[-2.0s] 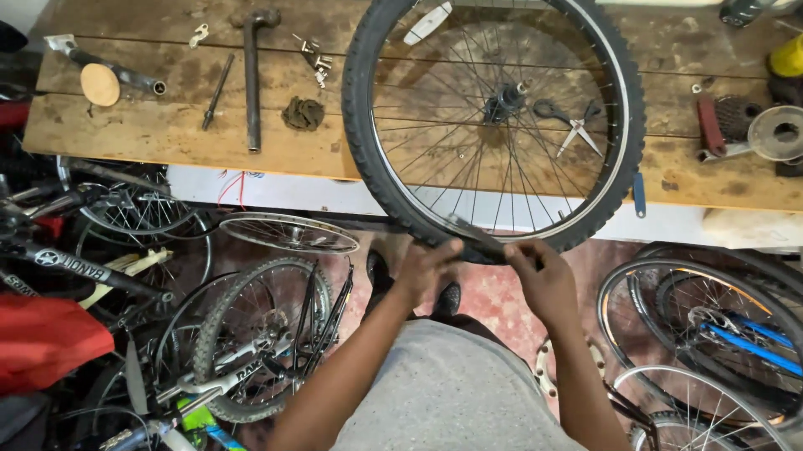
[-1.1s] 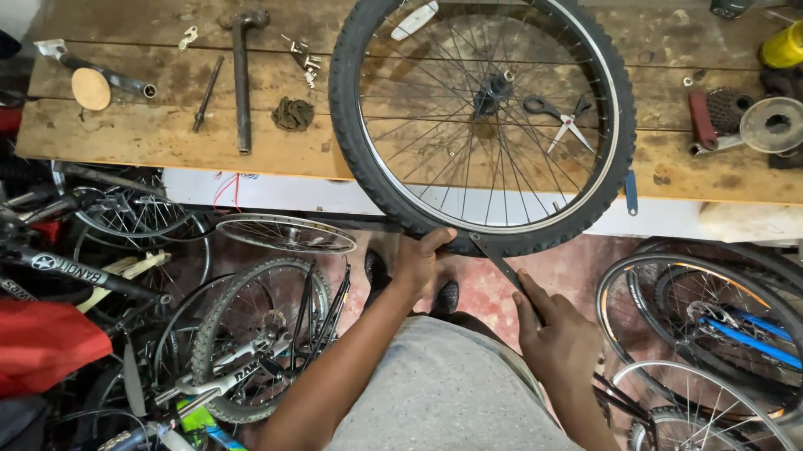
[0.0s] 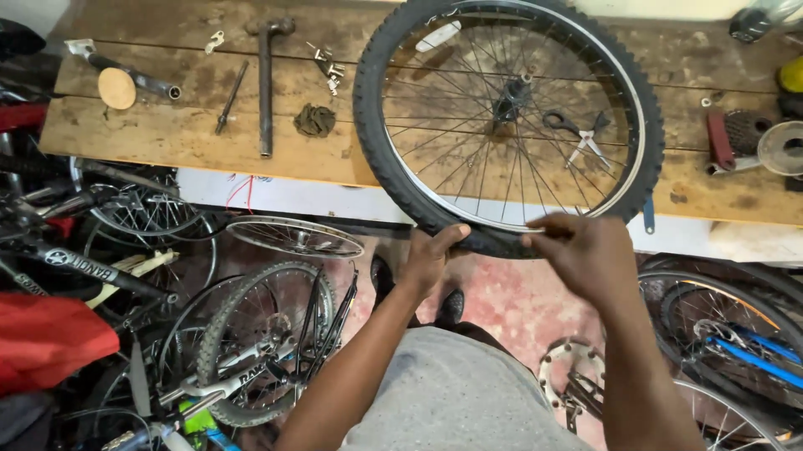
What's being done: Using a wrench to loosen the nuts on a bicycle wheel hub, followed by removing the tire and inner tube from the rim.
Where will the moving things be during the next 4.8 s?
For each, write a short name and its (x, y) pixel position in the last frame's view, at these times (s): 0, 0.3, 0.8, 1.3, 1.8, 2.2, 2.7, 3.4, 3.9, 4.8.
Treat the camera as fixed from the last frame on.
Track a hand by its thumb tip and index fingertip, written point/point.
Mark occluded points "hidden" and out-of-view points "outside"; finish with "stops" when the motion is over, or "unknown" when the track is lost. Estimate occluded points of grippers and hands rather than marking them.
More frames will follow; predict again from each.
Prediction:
flat black metal tire lever: (517, 234) (497, 214) (498, 217) (490, 230) (513, 236) (611, 255) (690, 239) (708, 186) (730, 182) (551, 271)
blue-handled flat metal tool: (649, 213) (649, 213) (649, 213) (649, 213) (649, 213) (649, 213) (649, 213) (687, 197) (695, 190) (695, 190)
left hand: (470, 230)/(463, 219) (466, 237)/(453, 223) (449, 214)/(437, 205) (440, 200)/(423, 194) (479, 244)/(469, 226) (491, 250)/(481, 230) (526, 259)/(528, 250) (522, 259)/(524, 251) (529, 262)/(533, 255) (503, 248)/(502, 249)
right hand: (526, 249)/(528, 234) (525, 204)/(526, 194) (521, 216)/(529, 212) (501, 248)/(528, 245) (518, 261)/(540, 272) (593, 259)/(573, 276) (653, 248)/(634, 249) (674, 201)/(654, 211) (686, 200)/(660, 205) (567, 302)/(559, 276)

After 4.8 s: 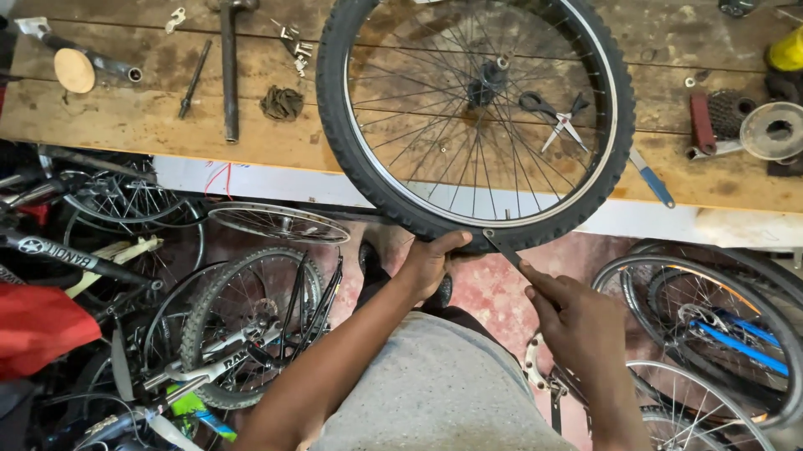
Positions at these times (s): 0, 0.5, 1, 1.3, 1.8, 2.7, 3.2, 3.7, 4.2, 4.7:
flat black metal tire lever: (514, 261) (496, 260) (516, 234) (506, 207) (507, 205) (518, 269) (510, 269) (516, 240) (511, 200) (497, 228)
left hand: (469, 236)/(468, 238) (458, 237)/(458, 240) (466, 247)/(465, 231) (468, 257)/(465, 238) (439, 223)/(433, 211) (464, 235)/(467, 234) (462, 234)/(451, 239) (462, 237)/(449, 228) (468, 237)/(459, 224) (415, 198)/(409, 196)
right hand: (529, 293)/(523, 266) (507, 289)/(500, 272) (528, 221)/(523, 196) (521, 193)/(523, 177) (526, 204)/(537, 196) (530, 306)/(532, 276) (521, 301)/(523, 276) (538, 234)/(550, 243) (518, 131)/(530, 148) (499, 243)/(530, 214)

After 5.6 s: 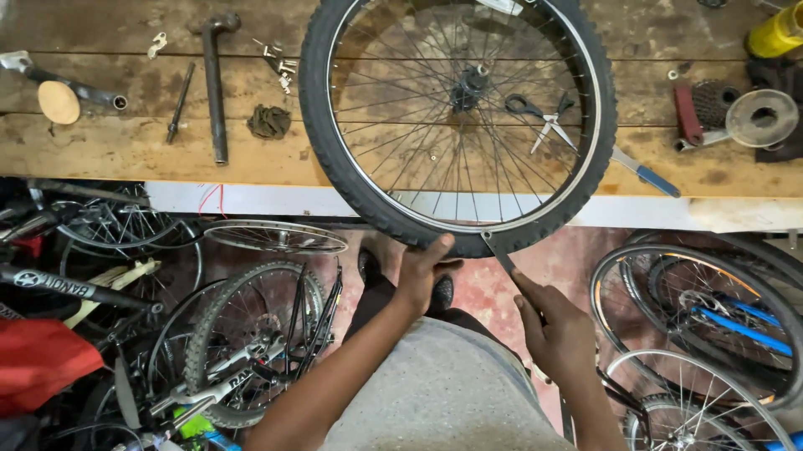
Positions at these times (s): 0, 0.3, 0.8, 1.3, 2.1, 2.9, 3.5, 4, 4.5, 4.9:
flat black metal tire lever: (509, 266) (510, 270) (498, 269) (514, 207) (486, 230) (518, 272) (480, 247) (496, 279) (485, 272) (520, 229)
left hand: (449, 239)/(449, 229) (456, 237)/(451, 237) (451, 235)/(444, 248) (460, 235)/(447, 225) (446, 227)/(434, 223) (444, 242)/(436, 252) (452, 256)/(437, 244) (440, 245)/(427, 254) (438, 240)/(438, 242) (451, 237)/(437, 225)
right hand: (521, 301)/(518, 273) (526, 301)/(519, 278) (503, 297)/(502, 277) (533, 107)/(550, 142) (496, 254)/(505, 225) (530, 304)/(527, 278) (487, 271)/(489, 254) (507, 311)/(509, 288) (493, 299)/(494, 282) (530, 200)/(533, 201)

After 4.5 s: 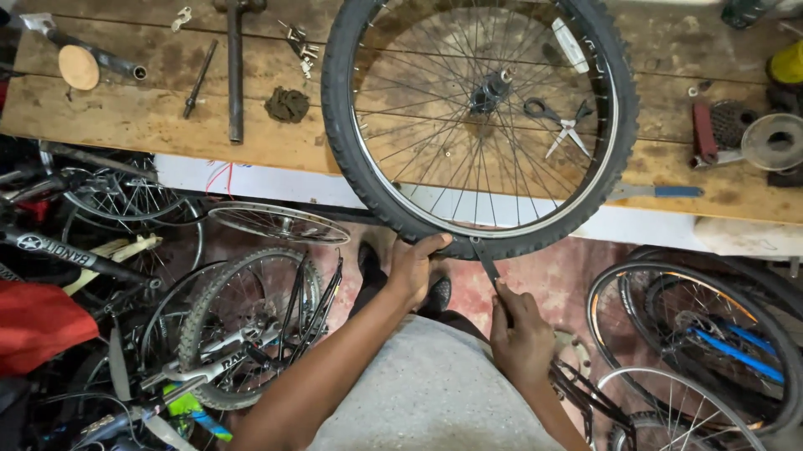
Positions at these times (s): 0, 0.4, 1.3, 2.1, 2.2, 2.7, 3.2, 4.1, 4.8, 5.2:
flat black metal tire lever: (492, 273) (531, 233) (508, 206) (568, 223) (557, 227) (523, 266) (531, 272) (517, 266) stops
left hand: (447, 238)/(447, 240) (460, 236)/(446, 224) (452, 235)/(443, 221) (421, 214)/(422, 210) (399, 201)/(411, 201) (436, 219)/(440, 209) (460, 234)/(453, 232) (460, 233)/(456, 227) (455, 239)/(459, 239) (452, 242)/(461, 244)
right hand: (498, 301)/(500, 284) (544, 205)/(546, 206) (515, 132)/(530, 154) (594, 222)/(599, 258) (575, 241)/(566, 259) (534, 301)/(535, 261) (543, 305)/(542, 274) (526, 297)/(530, 272) (515, 292)/(521, 270) (523, 295)/(525, 270)

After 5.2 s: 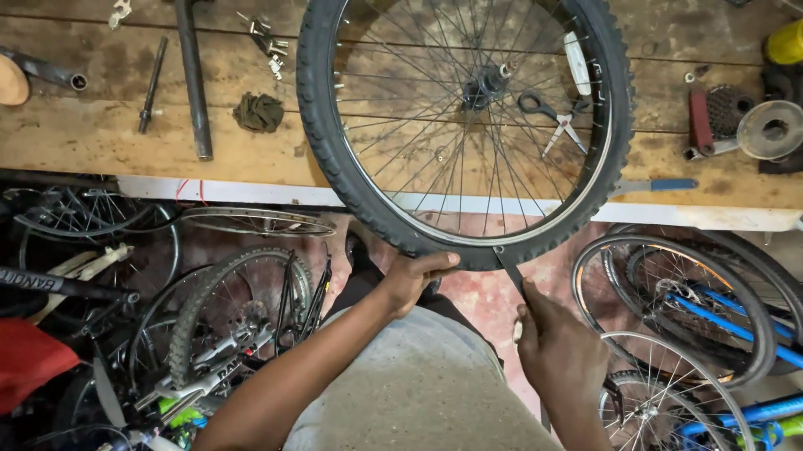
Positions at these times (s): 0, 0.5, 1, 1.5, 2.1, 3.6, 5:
flat black metal tire lever: (516, 278) (508, 277) (522, 268) (509, 278) (503, 277) (581, 243) (497, 291)
left hand: (449, 257)/(457, 255) (450, 260)/(455, 258) (446, 259)/(457, 257) (447, 257)/(454, 254) (445, 257)/(452, 257) (378, 221)/(393, 193) (447, 250)/(443, 251)
right hand: (525, 312)/(525, 283) (511, 309)/(516, 287) (533, 287)/(532, 270) (512, 303)/(520, 287) (505, 300)/(512, 286) (586, 263)/(562, 272) (506, 320)/(508, 303)

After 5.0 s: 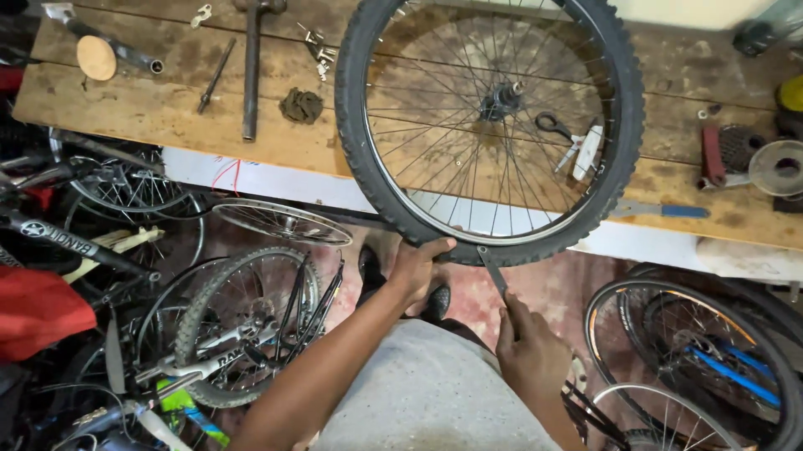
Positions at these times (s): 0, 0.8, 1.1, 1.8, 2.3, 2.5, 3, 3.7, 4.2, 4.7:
flat black metal tire lever: (498, 279) (510, 205) (511, 216) (609, 248) (668, 179) (667, 166) (660, 161) hidden hidden hidden
left hand: (455, 242)/(452, 243) (453, 266)/(447, 240) (446, 257)/(439, 222) (450, 240)/(439, 215) (414, 222)/(425, 200) (394, 207)/(414, 193) (379, 188)/(391, 179) (432, 210)/(426, 193) (273, 188)/(277, 195) (361, 180)/(377, 171)
right hand: (506, 313)/(508, 297) (521, 124)/(534, 140) (534, 150)/(554, 167) (612, 245)/(607, 255) (648, 194)/(642, 182) (644, 205)/(631, 202) (611, 213)/(588, 203) (578, 247)/(549, 218) (523, 283)/(524, 303) (348, 214)/(361, 119)

